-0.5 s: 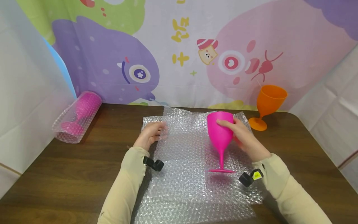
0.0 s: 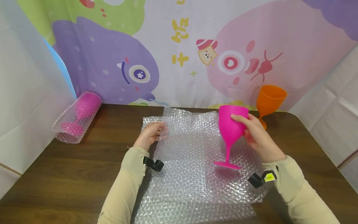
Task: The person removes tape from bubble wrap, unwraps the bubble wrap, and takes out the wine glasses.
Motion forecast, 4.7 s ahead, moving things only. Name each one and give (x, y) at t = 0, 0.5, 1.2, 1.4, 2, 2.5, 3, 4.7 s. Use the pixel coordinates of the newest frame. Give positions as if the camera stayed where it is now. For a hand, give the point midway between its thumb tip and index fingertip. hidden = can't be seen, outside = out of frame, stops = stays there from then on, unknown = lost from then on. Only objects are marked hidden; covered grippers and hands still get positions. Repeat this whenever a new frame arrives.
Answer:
pink plastic wine glass: (231, 133) (247, 123) (270, 111) (278, 108) (284, 117) (281, 122) (282, 122) (277, 114)
right hand: (229, 114) (249, 105) (272, 99) (277, 98) (281, 108) (279, 115) (278, 115) (267, 88)

